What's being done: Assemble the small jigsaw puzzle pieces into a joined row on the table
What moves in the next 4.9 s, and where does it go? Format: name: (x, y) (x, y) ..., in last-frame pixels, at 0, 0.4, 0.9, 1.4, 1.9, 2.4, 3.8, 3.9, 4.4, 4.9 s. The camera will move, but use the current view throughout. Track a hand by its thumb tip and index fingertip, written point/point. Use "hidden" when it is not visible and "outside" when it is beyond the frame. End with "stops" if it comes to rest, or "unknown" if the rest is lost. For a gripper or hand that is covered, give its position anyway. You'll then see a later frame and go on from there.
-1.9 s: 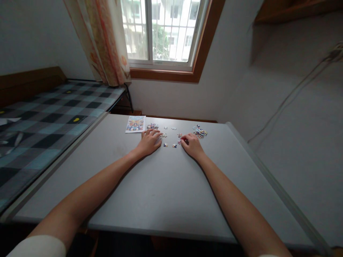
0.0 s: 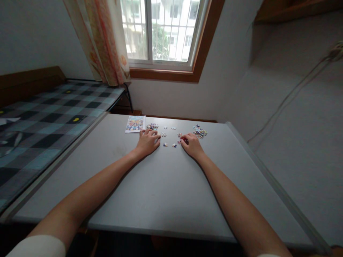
dark multicolored jigsaw piece: hidden hidden hidden hidden (154, 137) (160, 138) (169, 142) (169, 142) (166, 138) (166, 138)
left hand: (159, 140)/(161, 139) (159, 140)/(162, 139) (159, 140)/(160, 136) (157, 138)/(159, 133) (157, 136)/(159, 137) (159, 138)/(165, 136) (169, 145)/(170, 141) (169, 145)/(169, 141) (167, 142)/(165, 138) (166, 142)/(165, 138)
right hand: (182, 140)/(180, 140) (182, 140)/(180, 140) (181, 140)/(180, 140) (182, 140)/(180, 140) (182, 141)/(180, 140) (181, 141)/(179, 140) (172, 142)/(172, 147) (172, 142)/(172, 146) (171, 143)/(166, 139) (172, 143)/(166, 137)

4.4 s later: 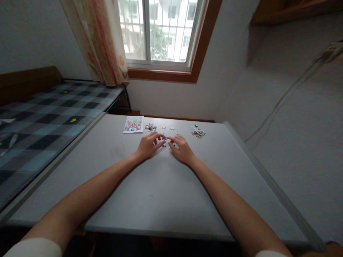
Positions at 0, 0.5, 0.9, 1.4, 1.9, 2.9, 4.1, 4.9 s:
right hand: (169, 143)/(165, 139) (170, 144)/(164, 138) (170, 143)/(164, 138) (170, 143)/(165, 138) (170, 144)/(164, 138) (169, 143)/(168, 144) stops

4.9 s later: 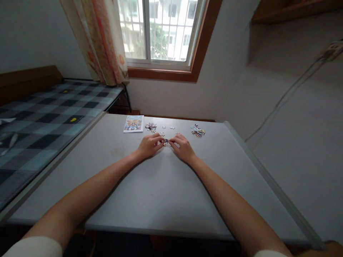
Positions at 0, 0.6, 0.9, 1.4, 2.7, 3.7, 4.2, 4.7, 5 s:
right hand: (169, 142)/(168, 145) (169, 142)/(168, 144) (169, 142)/(169, 144) (169, 142)/(169, 145) (169, 143)/(167, 142) (169, 143)/(167, 142) (168, 145)/(165, 141) (168, 145)/(166, 141) (173, 140)/(172, 137)

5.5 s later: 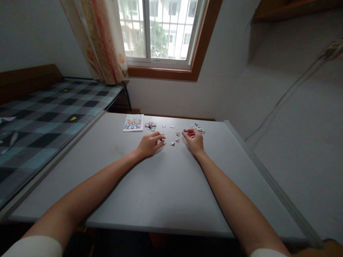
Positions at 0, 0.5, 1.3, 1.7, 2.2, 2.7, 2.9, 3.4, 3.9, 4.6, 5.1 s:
right hand: (183, 132)/(187, 133) (183, 133)/(185, 135) (183, 134)/(182, 134) (180, 127)/(178, 127) stops

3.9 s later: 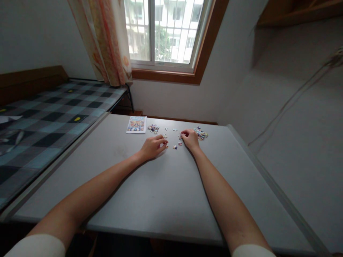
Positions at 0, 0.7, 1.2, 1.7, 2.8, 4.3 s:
left hand: (166, 145)/(167, 145) (166, 145)/(167, 145) (166, 145)/(167, 145) (166, 145)/(167, 145) (166, 145)/(167, 145) (160, 138)/(161, 138)

